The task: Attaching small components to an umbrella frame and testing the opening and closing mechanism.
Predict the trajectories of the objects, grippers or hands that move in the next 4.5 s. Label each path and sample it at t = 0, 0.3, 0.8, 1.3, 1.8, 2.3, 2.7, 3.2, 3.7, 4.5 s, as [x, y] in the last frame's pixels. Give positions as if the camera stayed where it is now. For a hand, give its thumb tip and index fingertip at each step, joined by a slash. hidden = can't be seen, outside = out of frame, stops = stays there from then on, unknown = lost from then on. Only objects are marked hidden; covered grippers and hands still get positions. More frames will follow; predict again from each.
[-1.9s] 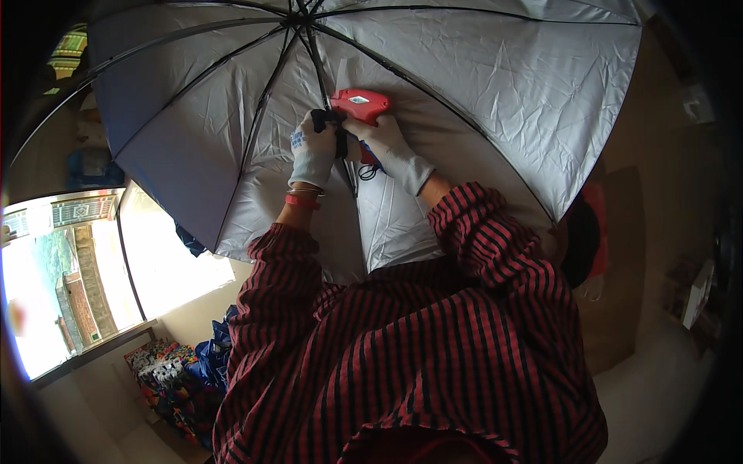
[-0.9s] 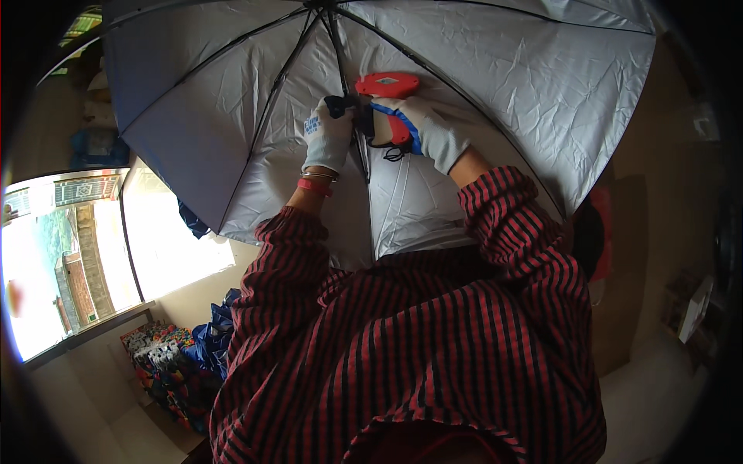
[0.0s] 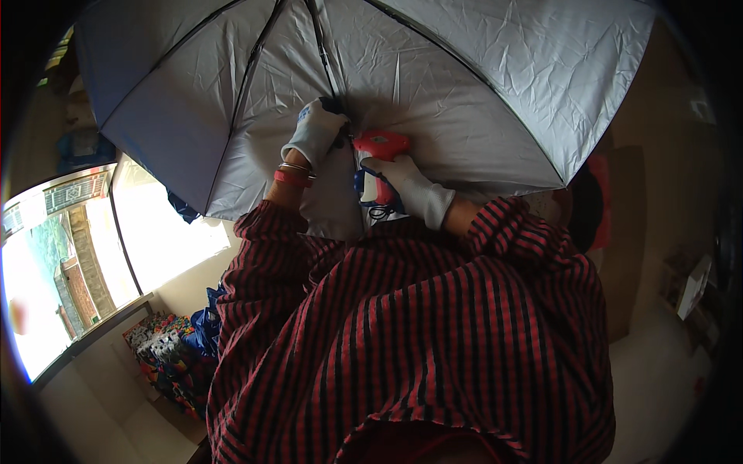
blue umbrella with silver lining: [348, 64] [349, 60] [345, 64] [341, 64] [344, 65] [337, 59] [314, 38] [342, 15] [339, 15] [335, 16]
red tagging gun: [382, 147] [386, 144] [384, 145] [385, 140] [386, 140] [384, 139] [366, 99] [360, 48] stops
left hand: [348, 116]/[338, 112] [348, 114]/[341, 115] [345, 113]/[342, 115] [344, 113]/[340, 115] [344, 112]/[341, 115] [348, 113]/[343, 118] [259, 89]/[252, 81] [308, 70]/[291, 56] [319, 62]/[317, 59] [325, 65]/[324, 64]
right hand: [364, 157]/[370, 163] [366, 156]/[373, 160] [367, 158]/[373, 158] [369, 157]/[372, 158] [371, 156]/[372, 152] [369, 152]/[369, 155] [352, 113]/[353, 116] [347, 58]/[348, 71] [341, 66]/[342, 74] [340, 59]/[340, 61]

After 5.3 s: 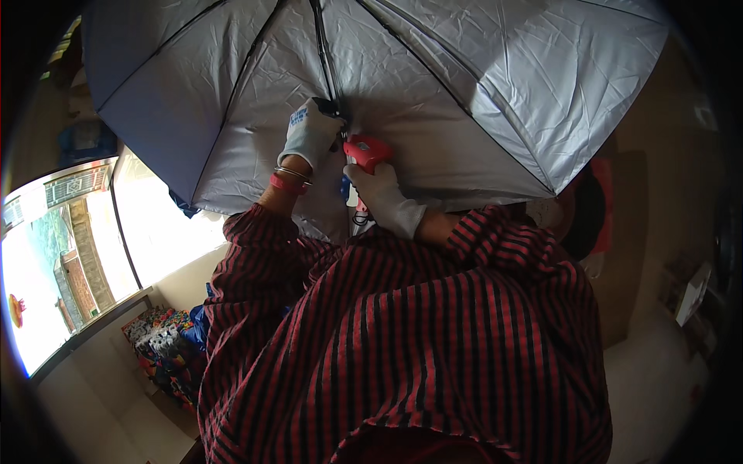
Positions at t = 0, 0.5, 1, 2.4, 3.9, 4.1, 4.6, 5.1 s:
blue umbrella with silver lining: [354, 60] [351, 62] [349, 56] [353, 4] [350, 10] [346, 10] [343, 7] [352, 21]
red tagging gun: [367, 153] [367, 151] [373, 146] [522, 47] [371, 52] [371, 51] [372, 45] [384, 51]
left hand: [338, 118]/[327, 110] [330, 119]/[330, 116] [338, 110]/[334, 111] [364, 131]/[342, 112] [333, 62]/[334, 60] [334, 62]/[335, 60] [331, 62]/[331, 60] [344, 65]/[338, 72]
right hand: [349, 167]/[356, 169] [349, 162]/[353, 168] [355, 157]/[356, 161] [485, 42]/[485, 41] [354, 67]/[357, 79] [355, 66]/[356, 71] [355, 73]/[347, 61] [365, 81]/[367, 76]

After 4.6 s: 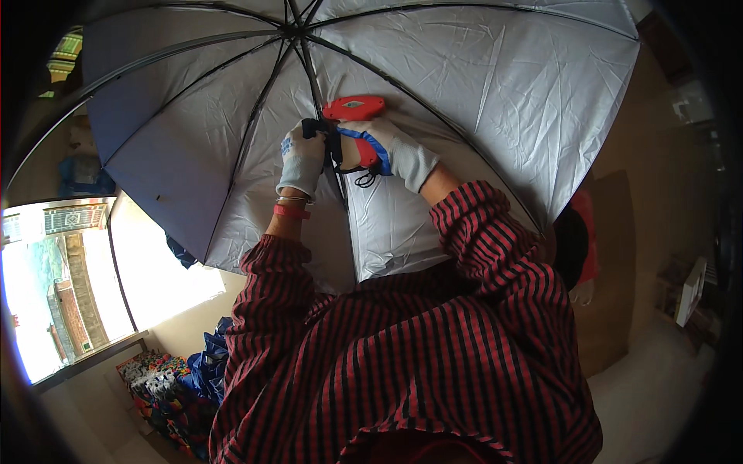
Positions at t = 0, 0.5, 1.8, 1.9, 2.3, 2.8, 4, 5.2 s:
blue umbrella with silver lining: [331, 75] [338, 89] [343, 134] [347, 132] [348, 134] [338, 117] [336, 73] [342, 97]
red tagging gun: [356, 113] [367, 120] [372, 211] [371, 210] [375, 205] [364, 198] [362, 111] [376, 127]
left hand: [320, 129]/[321, 126] [332, 132]/[327, 138] [341, 173]/[338, 183] [340, 174]/[336, 184] [341, 175]/[339, 181] [319, 167]/[316, 164] [322, 123]/[319, 116] [327, 129]/[326, 124]
right hand: [342, 141]/[335, 128] [351, 148]/[353, 144] [356, 224]/[358, 228] [355, 223]/[357, 225] [356, 217]/[361, 219] [355, 209]/[351, 211] [343, 121]/[339, 122] [357, 138]/[357, 141]

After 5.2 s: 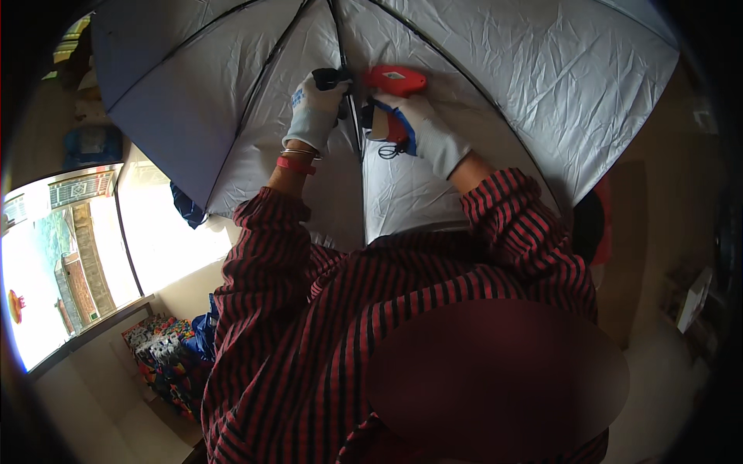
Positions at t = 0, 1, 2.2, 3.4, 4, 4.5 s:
blue umbrella with silver lining: [360, 52] [366, 83] [362, 52] [339, 9] [355, 28] [347, 16]
red tagging gun: [395, 84] [385, 169] [393, 167] [621, 157] hidden hidden
left hand: [343, 84]/[342, 80] [359, 127]/[353, 134] [357, 128]/[352, 133] [288, 132]/[290, 123] [266, 6]/[311, 11] outside
right hand: [375, 93]/[374, 97] [370, 183]/[373, 186] [377, 175]/[376, 177] [621, 153]/[614, 146] [533, 125]/[546, 114] [545, 126]/[562, 114]

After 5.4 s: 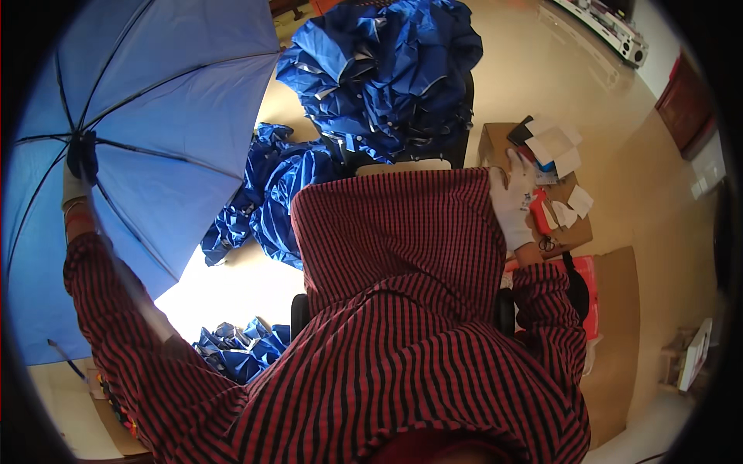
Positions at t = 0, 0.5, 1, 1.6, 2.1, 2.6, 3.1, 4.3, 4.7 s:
blue umbrella with silver lining: [110, 145] [100, 152] [116, 176] [184, 187] [199, 233] [225, 213] [255, 193] hidden hidden
left hand: [95, 129]/[101, 121] [102, 114]/[123, 99] [157, 156]/[169, 145] [210, 195]/[221, 184] [216, 276]/[221, 271] [240, 233]/[235, 227] [269, 212]/[272, 202] [297, 234]/[271, 233] [337, 223]/[317, 222]
right hand: [502, 172]/[519, 155] [274, 239]/[273, 246] [300, 241]/[303, 263] [314, 256]/[316, 274] [348, 272]/[358, 276] [345, 285]/[352, 286] [282, 228]/[272, 181] [410, 188]/[413, 173] [440, 203]/[442, 191]

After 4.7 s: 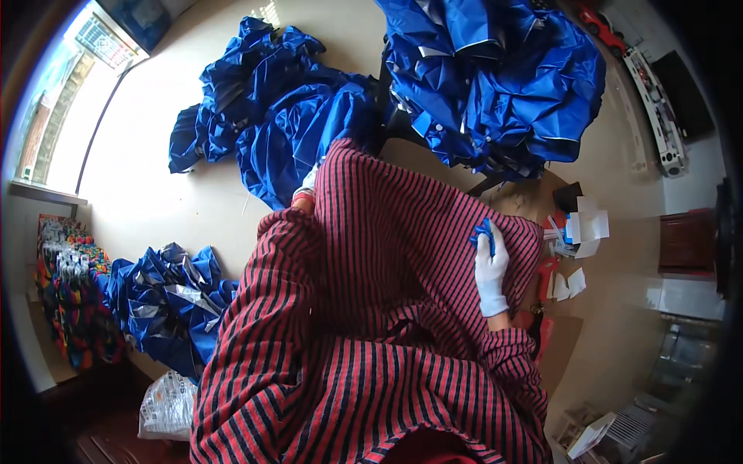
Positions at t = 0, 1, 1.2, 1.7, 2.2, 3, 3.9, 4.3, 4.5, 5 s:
blue umbrella with silver lining: [304, 130] [306, 117] [308, 83] [322, 83] [412, 69] [260, 177] [223, 30] [134, 62] [124, 86] [160, 139]
left hand: [335, 172]/[309, 158] [292, 81]/[286, 79] [276, 1]/outside unknown
right hand: [484, 235]/[489, 220] [466, 229]/[466, 217] [463, 224]/[460, 212] [383, 168]/[345, 184] [467, 220]/[453, 215] [313, 227]/[328, 218] [281, 279]/[292, 309] [330, 302]/[343, 319] [342, 285]/[351, 309] [319, 305]/[321, 314]

